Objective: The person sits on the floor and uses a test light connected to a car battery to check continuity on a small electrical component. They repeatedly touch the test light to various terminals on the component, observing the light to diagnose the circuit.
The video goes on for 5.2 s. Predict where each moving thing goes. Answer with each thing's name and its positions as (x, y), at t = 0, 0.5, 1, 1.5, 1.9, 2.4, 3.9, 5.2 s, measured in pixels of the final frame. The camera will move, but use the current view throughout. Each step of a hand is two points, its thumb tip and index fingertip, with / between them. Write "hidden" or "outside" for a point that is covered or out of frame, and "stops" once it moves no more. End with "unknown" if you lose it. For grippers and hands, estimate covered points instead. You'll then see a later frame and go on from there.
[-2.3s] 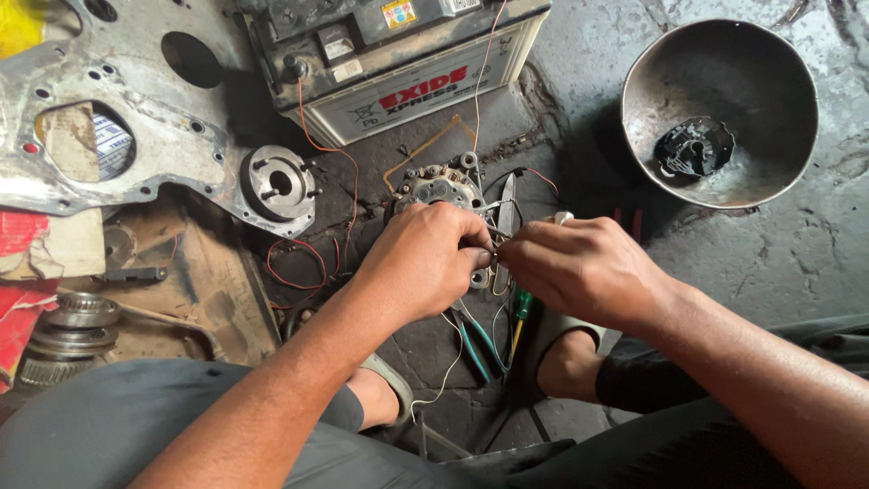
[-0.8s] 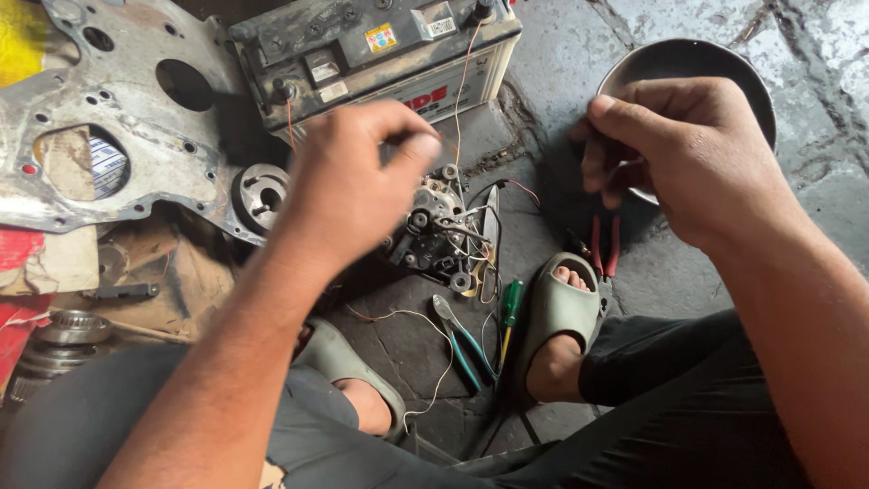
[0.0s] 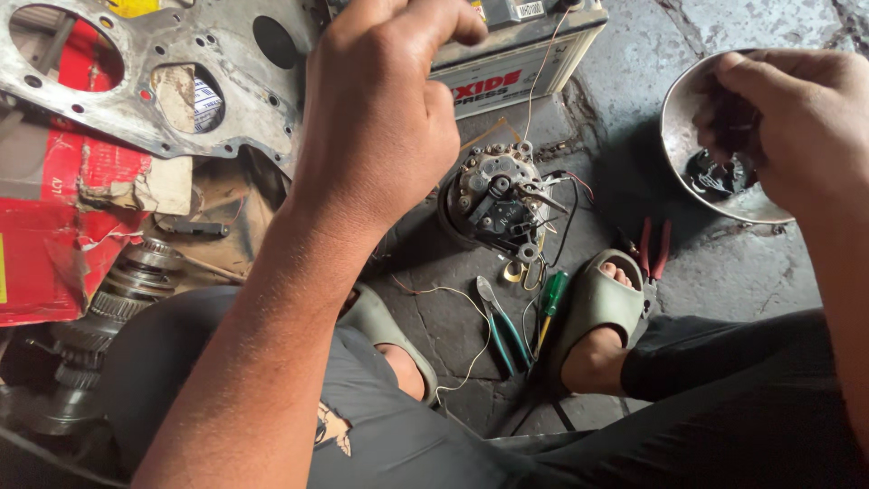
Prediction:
black voltage regulator: hidden hidden hidden (387, 229) (516, 165) (513, 141) (563, 95) (566, 106)
left hand: (422, 66)/(469, 28) (371, 111)/(404, 80) (302, 113)/(306, 97) (246, 56)/(252, 36) (437, 108)/(470, 112) (531, 154)/(507, 111) (557, 161)/(587, 95) (575, 138)/(561, 77)
right hand: (728, 62)/(706, 78) (576, 334)/(596, 344) (331, 281)/(329, 265) (385, 239)/(375, 205) (590, 140)/(538, 151) (562, 161)/(537, 135) (595, 160)/(583, 151) (605, 135)/(588, 128)

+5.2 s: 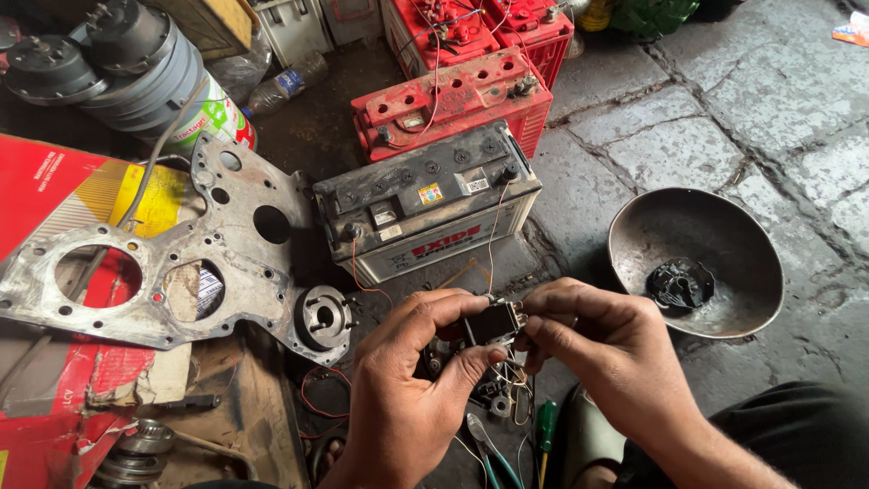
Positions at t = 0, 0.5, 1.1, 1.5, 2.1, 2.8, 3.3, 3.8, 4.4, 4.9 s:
black voltage regulator: (489, 325) (490, 331) (484, 325) (474, 328) (482, 331) (485, 344) (467, 324) (505, 354) (500, 359) (499, 361)
left hand: (500, 348)/(481, 305) (502, 357)/(485, 310) (496, 349)/(476, 300) (469, 327)/(475, 298) (462, 325)/(478, 305) (488, 340)/(490, 311) (468, 321)/(474, 298) (512, 369)/(509, 338) (506, 381)/(500, 322) (503, 379)/(497, 323)
right hand: (533, 326)/(521, 317) (520, 337)/(508, 334) (515, 342)/(504, 342) (506, 399)/(494, 390) (506, 383)/(497, 372) (520, 370)/(521, 353) (528, 355)/(534, 361) (536, 344)/(530, 366) (552, 362)/(537, 378) (553, 367)/(536, 380)

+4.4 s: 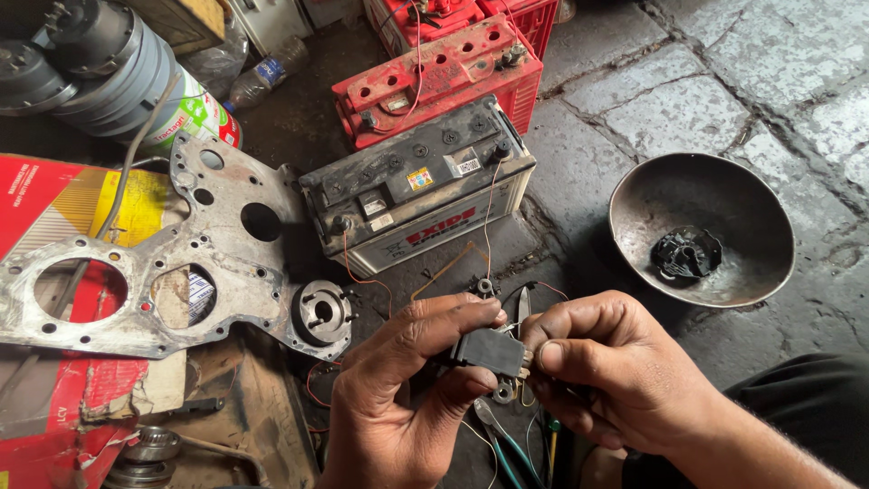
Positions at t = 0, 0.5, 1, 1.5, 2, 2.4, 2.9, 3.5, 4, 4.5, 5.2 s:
black voltage regulator: (490, 353) (489, 355) (493, 367) (483, 384) (494, 384) (488, 362) (501, 373) (500, 369) (504, 374) (527, 385) (489, 361)
left hand: (497, 376)/(489, 313) (493, 374)/(485, 314) (477, 340)/(501, 316) (457, 312)/(496, 347) (465, 324)/(498, 340) (481, 348)/(484, 310) (508, 392)/(499, 340) (504, 387)/(492, 331) (512, 391)/(495, 336) (526, 401)/(518, 364) (493, 369)/(480, 325)
right hand: (550, 348)/(535, 365) (550, 353)/(535, 368) (553, 349)/(536, 370) (541, 331)/(526, 348) (535, 325)/(521, 337) (544, 344)/(522, 342) (547, 374)/(541, 364) (549, 372)/(537, 360) (550, 372)/(537, 360) (545, 372)/(537, 375) (543, 359)/(532, 365)

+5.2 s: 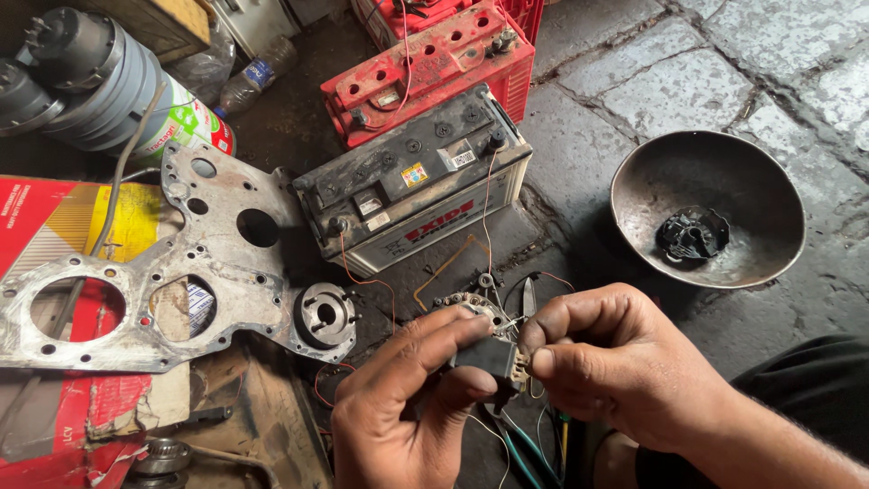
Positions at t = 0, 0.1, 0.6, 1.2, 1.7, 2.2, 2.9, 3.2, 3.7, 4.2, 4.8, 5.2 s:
black voltage regulator: (490, 363) (491, 361) (485, 352) (492, 361) (496, 361) (482, 348) (475, 344) (481, 353) (479, 342) (474, 333) (471, 320) (403, 294)
small dark scraping blade: hidden hidden hidden hidden hidden hidden hidden hidden hidden (506, 356) (525, 290) (545, 251)
left hand: (494, 371)/(479, 326) (488, 369)/(478, 325) (493, 367)/(476, 320) (502, 378)/(485, 325) (502, 380)/(486, 327) (495, 364)/(469, 303) (522, 394)/(448, 296) (522, 406)/(460, 315) (492, 383)/(465, 301) (480, 355)/(457, 298) (483, 346)/(457, 287) (434, 331)/(396, 259)
right hand: (548, 356)/(536, 362) (547, 353)/(533, 359) (542, 344)/(529, 351) (547, 347)/(533, 354) (551, 347)/(539, 362) (539, 345)/(535, 356) (530, 369)/(526, 376) (528, 375)/(524, 385) (538, 372)/(516, 368) (529, 356)/(504, 351) (553, 288)/(532, 298) (568, 242)/(566, 259)

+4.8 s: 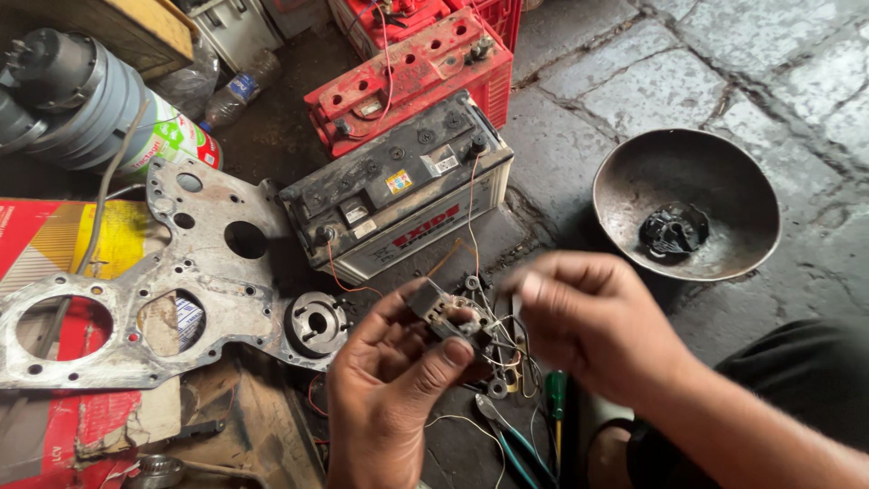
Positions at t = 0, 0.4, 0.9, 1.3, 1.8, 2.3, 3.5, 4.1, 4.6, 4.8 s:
black voltage regulator: (452, 321) (375, 309) (366, 344) hidden hidden hidden (384, 400) stops
small dark scraping blade: (502, 289) (521, 251) hidden hidden hidden (539, 382) hidden hidden hidden hidden
left hand: (460, 345)/(437, 290) (410, 332)/(372, 264) (386, 375)/(367, 321) (392, 466)/(382, 437) (419, 403)/(415, 350) (314, 320)/(299, 256) (339, 420)/(320, 380) (338, 428)/(323, 365) (357, 410)/(342, 347) (381, 407)/(368, 342)
right hand: (529, 286)/(510, 297) (542, 240)/(541, 257) (594, 279)/(572, 307) (651, 325)/(623, 347) (720, 317)/(686, 334) (566, 401)/(537, 368) (461, 415)/(454, 403) (441, 428)/(442, 417) (428, 428)/(423, 423) (450, 440)/(453, 438)

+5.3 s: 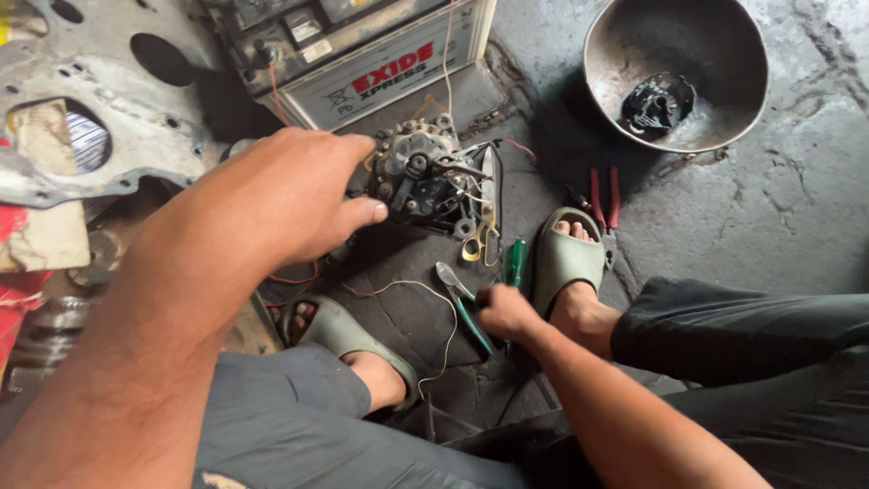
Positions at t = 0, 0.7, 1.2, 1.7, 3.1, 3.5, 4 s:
test light bulb with red and black leads: (535, 162) (535, 162) (536, 152) (582, 181) (505, 251) (517, 275) (533, 249)
left hand: (372, 215)/(357, 161) (356, 219)/(341, 150) (359, 213)/(347, 157) (426, 210)/(409, 171) (467, 193)/(469, 171) (349, 157)/(381, 167) (414, 381)/(418, 388)
right hand: (478, 314)/(472, 305) (549, 183)/(565, 155) (525, 174)/(522, 163) (603, 194)/(592, 184) (489, 220)/(479, 221) (481, 197)/(474, 217) (468, 166)/(478, 193)

